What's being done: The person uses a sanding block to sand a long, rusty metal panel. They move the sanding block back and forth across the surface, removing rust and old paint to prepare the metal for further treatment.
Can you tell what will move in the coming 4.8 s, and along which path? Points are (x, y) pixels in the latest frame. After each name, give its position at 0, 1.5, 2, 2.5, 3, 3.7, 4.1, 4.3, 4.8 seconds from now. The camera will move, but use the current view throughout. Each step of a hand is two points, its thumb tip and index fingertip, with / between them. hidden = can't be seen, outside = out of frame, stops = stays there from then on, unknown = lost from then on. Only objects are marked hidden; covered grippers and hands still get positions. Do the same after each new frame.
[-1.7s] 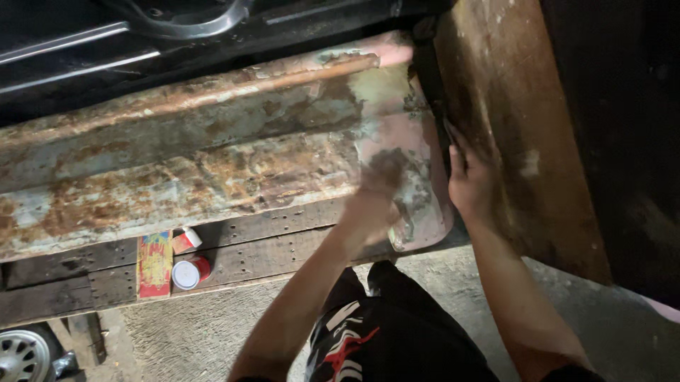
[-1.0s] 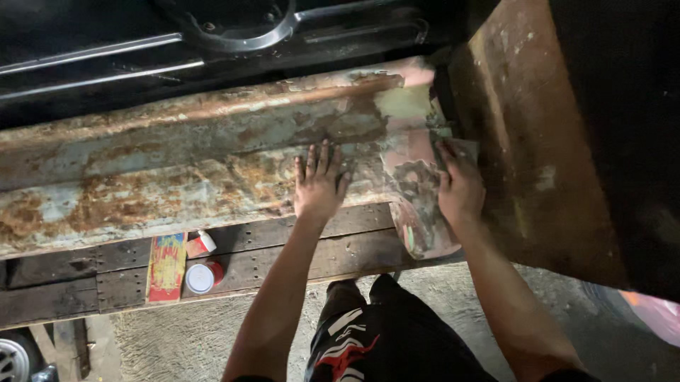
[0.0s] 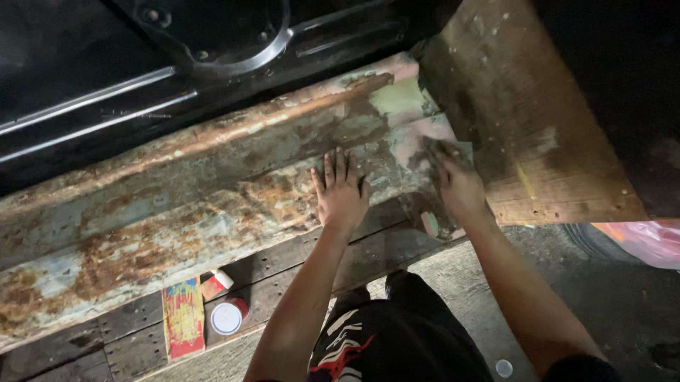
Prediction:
grey-green sandpaper pad: (450, 157) (455, 155) (453, 162) (461, 179) (454, 173) (440, 198) (436, 179) (434, 160) (434, 175)
left hand: (366, 181)/(349, 154) (363, 178)/(348, 151) (363, 177)/(348, 150) (359, 178)/(347, 150) (357, 177)/(345, 150) (358, 177)/(346, 152) (360, 178)/(347, 152) (359, 178)/(348, 152) (413, 184)/(420, 167)
right hand: (435, 176)/(427, 160) (449, 175)/(448, 167) (446, 184)/(446, 179) (455, 201)/(448, 182) (440, 194)/(435, 172) (439, 215)/(422, 190) (430, 203)/(419, 183) (426, 186)/(415, 166) (431, 205)/(421, 182)

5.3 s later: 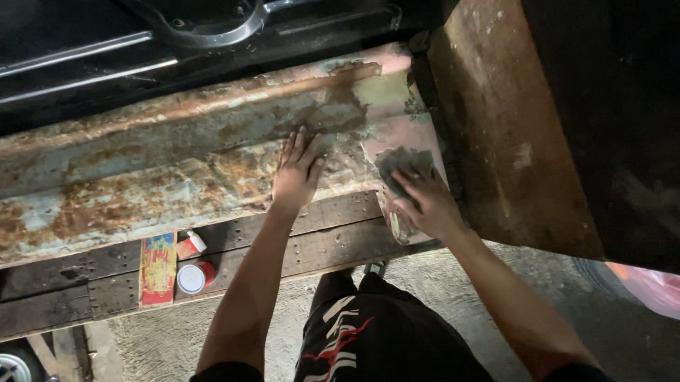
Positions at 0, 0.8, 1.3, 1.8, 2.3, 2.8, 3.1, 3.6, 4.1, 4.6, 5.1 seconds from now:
grey-green sandpaper pad: (404, 170) (408, 190) (398, 187) (392, 178) (398, 149) (403, 143) (401, 169) (429, 179) (438, 175) (415, 159) (415, 127)
left hand: (323, 156)/(322, 129) (334, 177)/(334, 149) (335, 174)/(335, 147) (333, 175)/(334, 152) stops
right hand: (398, 190)/(397, 162) (409, 240)/(405, 187) (397, 197)/(392, 174) (388, 188)/(386, 160) (394, 175)/(393, 151) (397, 174)/(402, 172) (400, 195)/(392, 168) (421, 202)/(417, 176) (436, 194)/(433, 186) (414, 189)/(415, 164) (401, 149)/(402, 126)

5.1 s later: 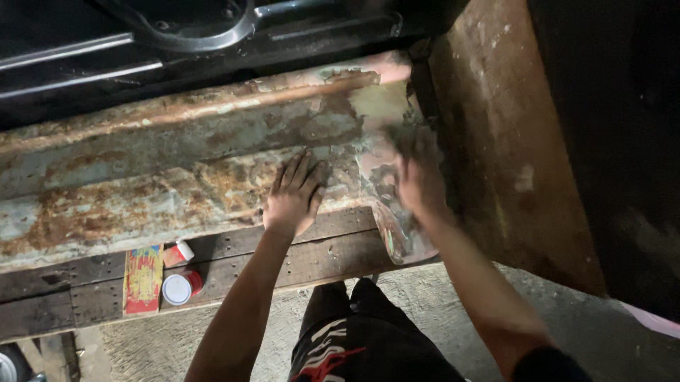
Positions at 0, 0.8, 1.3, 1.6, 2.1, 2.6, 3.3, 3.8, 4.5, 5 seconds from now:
grey-green sandpaper pad: (410, 142) (393, 131) (369, 167) (392, 139) (393, 137) (363, 160) (376, 130) (352, 109) (314, 130) (332, 119)
left hand: (320, 190)/(321, 163) (317, 186)/(308, 158) (316, 186)/(306, 157) (316, 185)/(307, 159) (317, 188)/(307, 160) (317, 187)/(305, 158) (252, 168)/(231, 156) (252, 168)/(232, 144) stops
right hand: (395, 165)/(396, 140) (381, 158)/(384, 153) (372, 178)/(375, 154) (381, 167)/(378, 156) (383, 163)/(391, 142) (356, 173)/(365, 169) (362, 139)/(374, 143) (336, 119)/(342, 120) (300, 135)/(310, 124) (311, 135)/(314, 135)

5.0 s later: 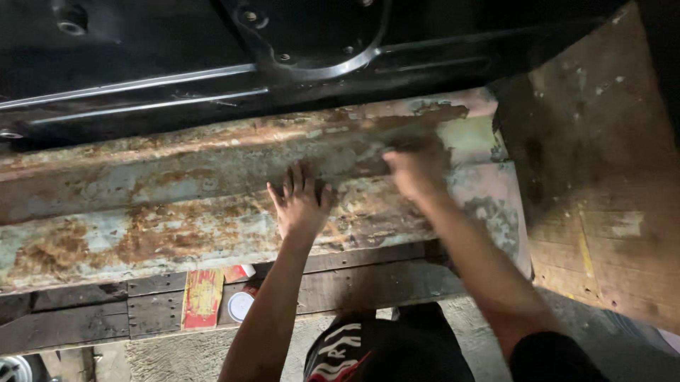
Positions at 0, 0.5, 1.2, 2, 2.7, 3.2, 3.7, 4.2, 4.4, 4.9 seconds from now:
grey-green sandpaper pad: (410, 146) (430, 142) (394, 156) (406, 146) (437, 138) (436, 139) (412, 147) (389, 147) (386, 150) (418, 140)
left hand: (328, 190)/(307, 165) (329, 190)/(310, 166) (351, 176)/(339, 152) stops
right hand: (389, 161)/(388, 160) (415, 152)/(417, 142) (398, 171)/(396, 172) (401, 168)/(399, 166) (423, 153)/(431, 165) (424, 155)/(429, 168) (406, 163)/(410, 168) (389, 161)/(392, 140) (395, 156)/(393, 132) (415, 161)/(419, 165)

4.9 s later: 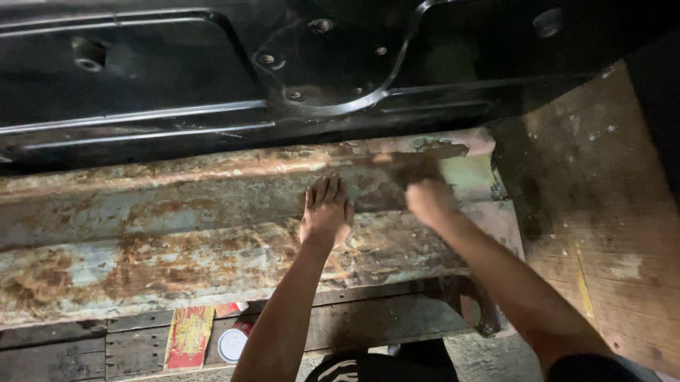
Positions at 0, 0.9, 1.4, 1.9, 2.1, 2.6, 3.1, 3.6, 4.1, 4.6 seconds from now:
grey-green sandpaper pad: (414, 171) (429, 166) (420, 184) (412, 193) (390, 221) (406, 205) (423, 200) (415, 210) (425, 214) (422, 215)
left hand: (351, 203)/(341, 178) (350, 201)/(339, 177) (350, 202)/(340, 178) (355, 215)/(350, 181) (365, 243)/(382, 206) (389, 239)/(398, 219) (427, 236)/(430, 210) (431, 241)/(428, 213) (435, 244)/(431, 219) (434, 253)/(432, 228)
right hand: (412, 190)/(415, 194) (428, 181)/(441, 196) (407, 201)/(420, 186) (402, 218)/(410, 215) (393, 243)/(394, 228) (464, 285)/(481, 254) (469, 275)/(483, 245) (471, 262)/(486, 238) (478, 261)/(494, 236) (475, 260)/(493, 234)

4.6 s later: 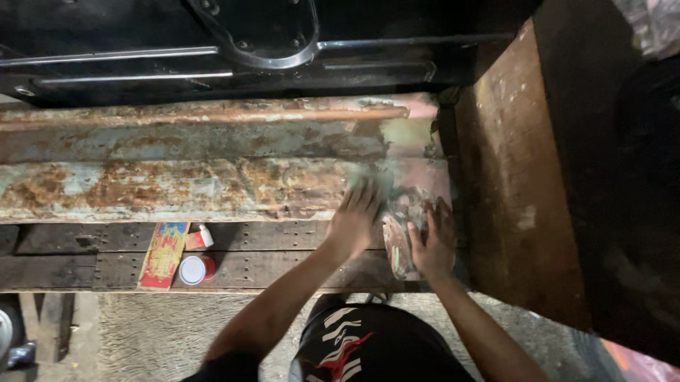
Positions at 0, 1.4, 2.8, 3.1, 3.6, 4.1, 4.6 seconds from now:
grey-green sandpaper pad: (370, 184) (369, 177) (367, 170) (367, 194) (366, 181) (379, 181) (395, 199)
left hand: (378, 219)/(379, 196) (381, 204)/(379, 178) (381, 191)/(378, 169) (377, 221)/(376, 198) (375, 207)/(376, 185) (388, 211)/(389, 190) (392, 226)/(401, 206)
right hand: (410, 225)/(429, 202) (409, 225)/(426, 202) (409, 227)/(427, 204) (412, 225)/(429, 202) (453, 219)/(449, 214) (428, 221)/(441, 203) (438, 222)/(441, 205)

